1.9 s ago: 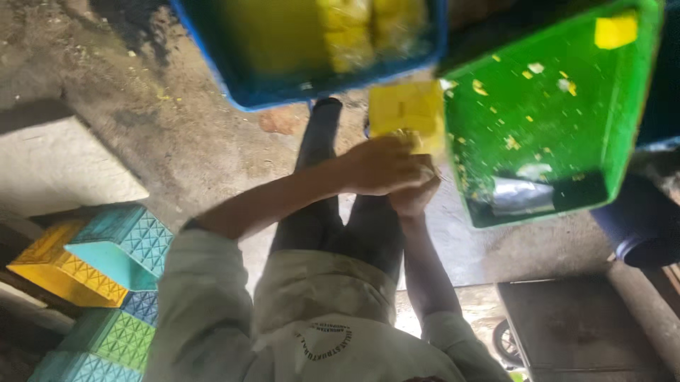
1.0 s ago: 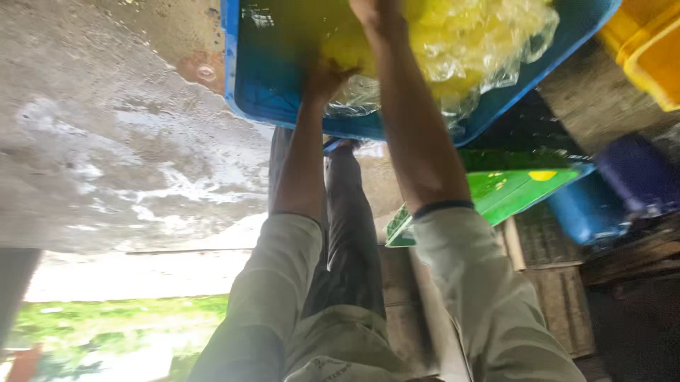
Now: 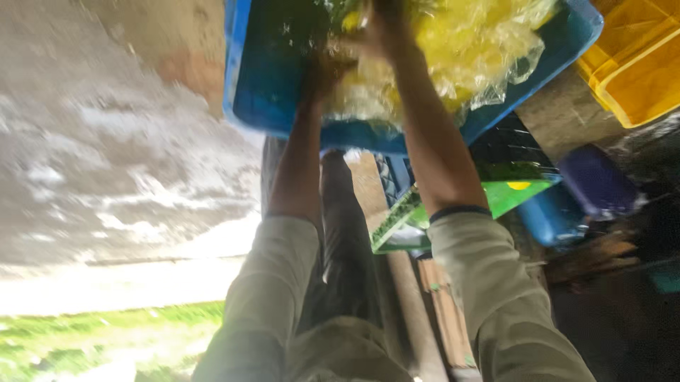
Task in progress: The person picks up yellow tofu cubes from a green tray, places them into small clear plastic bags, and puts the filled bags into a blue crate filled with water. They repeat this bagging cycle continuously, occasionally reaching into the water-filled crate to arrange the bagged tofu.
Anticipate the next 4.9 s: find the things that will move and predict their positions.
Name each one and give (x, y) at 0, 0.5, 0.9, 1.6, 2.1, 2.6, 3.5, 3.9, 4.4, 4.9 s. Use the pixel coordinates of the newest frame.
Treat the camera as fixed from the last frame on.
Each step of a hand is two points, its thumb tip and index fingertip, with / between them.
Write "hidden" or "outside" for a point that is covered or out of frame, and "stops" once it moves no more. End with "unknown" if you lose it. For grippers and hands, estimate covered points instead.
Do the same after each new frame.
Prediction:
clear plastic bag filled with yellow tofu: (359, 85) (329, 66) (327, 59) stops
green plastic tray: (483, 206) (483, 206) (483, 206) (447, 225) (429, 183) stops
left hand: (381, 25)/outside (352, 46)/(338, 0) (354, 120)/(341, 86) (468, 199)/(463, 188) (441, 167)/(426, 156) (388, 111)/(376, 100) (353, 103)/(339, 91) (352, 101)/(338, 90) (347, 101)/(332, 89) (347, 97)/(332, 85)
right hand: (336, 36)/outside (329, 8)/outside (418, 201)/(430, 192) (414, 249)/(410, 247) (425, 204)/(421, 199) (414, 167)/(414, 160) (374, 159)/(373, 151) (373, 160)/(373, 152) (370, 159)/(370, 151) (377, 163)/(377, 155)

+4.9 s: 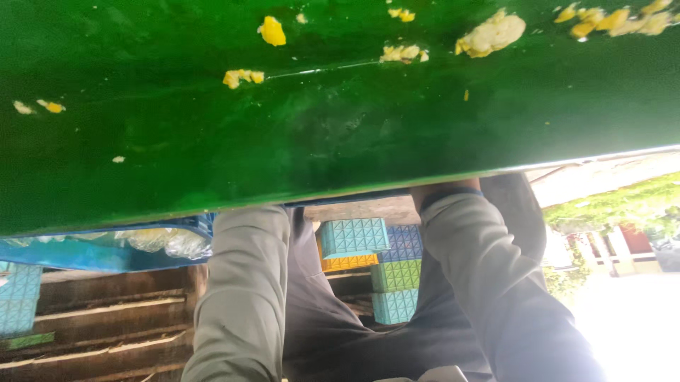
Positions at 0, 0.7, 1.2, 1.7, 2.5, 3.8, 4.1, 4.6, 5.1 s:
handful of yellow tofu cubes: hidden hidden hidden (331, 149) hidden outside stops
left hand: (272, 58)/(275, 59) (244, 1)/(248, 5) (228, 11)/(233, 16) (293, 99)/(317, 113) unknown

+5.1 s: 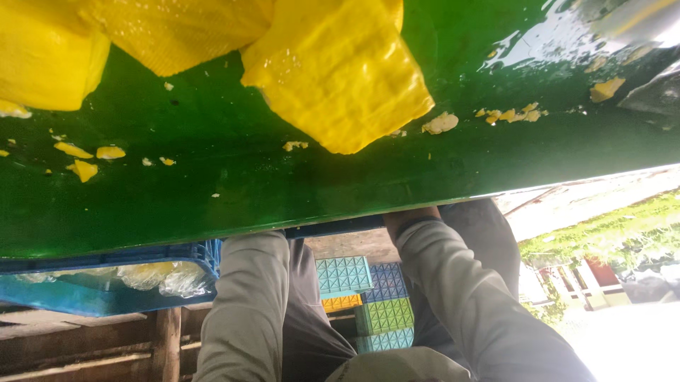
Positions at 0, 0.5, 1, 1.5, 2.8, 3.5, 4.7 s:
handful of yellow tofu cubes: hidden hidden hidden hidden hidden (342, 156) (173, 232)
left hand: (283, 103)/(268, 101) (278, 101)/(265, 100) (263, 78)/(251, 78) (268, 79)/(256, 82) (301, 89)/(297, 90) (326, 106)/(318, 108) unknown
right hand: (365, 58)/(365, 34) (366, 73)/(362, 52) (370, 63)/(362, 39) (378, 73)/(367, 50) (405, 82)/(387, 61) unknown

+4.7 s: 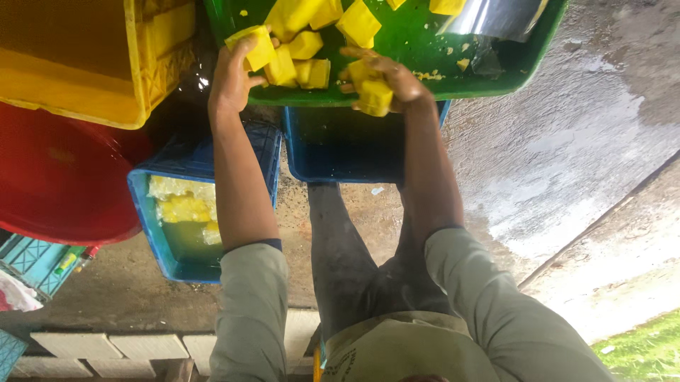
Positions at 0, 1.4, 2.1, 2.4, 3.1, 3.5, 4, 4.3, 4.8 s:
left hand: (252, 30)/(269, 18) (283, 80)/(277, 65) (278, 86)/(277, 63) (281, 95)/(283, 68) (341, 101)/(325, 96) (331, 107)/(317, 110) (328, 113)/(317, 117) (326, 116)/(315, 119) (322, 118)/(313, 123)
right hand: (361, 59)/(336, 43) (332, 75)/(344, 51) (283, 70)/(285, 50) (292, 78)/(292, 53) (376, 99)/(377, 93) (364, 93)/(364, 86) (356, 104)/(355, 97) (359, 106)/(356, 97) (374, 111)/(370, 101)

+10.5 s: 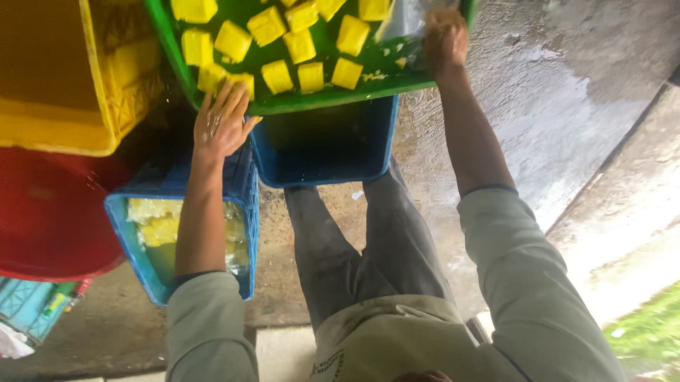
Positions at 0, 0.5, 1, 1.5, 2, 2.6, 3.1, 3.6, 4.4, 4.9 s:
green plastic tray: (308, 37) (308, 37) (308, 37) (308, 37) (308, 37) (308, 37) (308, 37) (308, 37) (311, 40) (316, 56)
small empty clear plastic bag: (416, 23) (472, 26) (415, 173) (311, 304) outside (321, 354) (309, 318) (346, 258) (305, 156) (299, 163)
left hand: (263, 116)/(251, 84) (313, 113)/(302, 95) (378, 197)/(364, 184) (287, 331)/(288, 323) (278, 377)/(278, 368) (321, 360)/(281, 363) (319, 316)/(278, 328) (344, 274)/(316, 272) (279, 139)/(266, 99) (284, 143)/(288, 113)
right hand: (426, 14)/outside (501, 20)/(512, 21) (480, 150)/(461, 123) (329, 274)/(330, 250) outside (298, 365)/(275, 379) (307, 322)/(279, 330) (352, 242)/(322, 239) (357, 111)/(356, 86) (372, 117)/(367, 100)

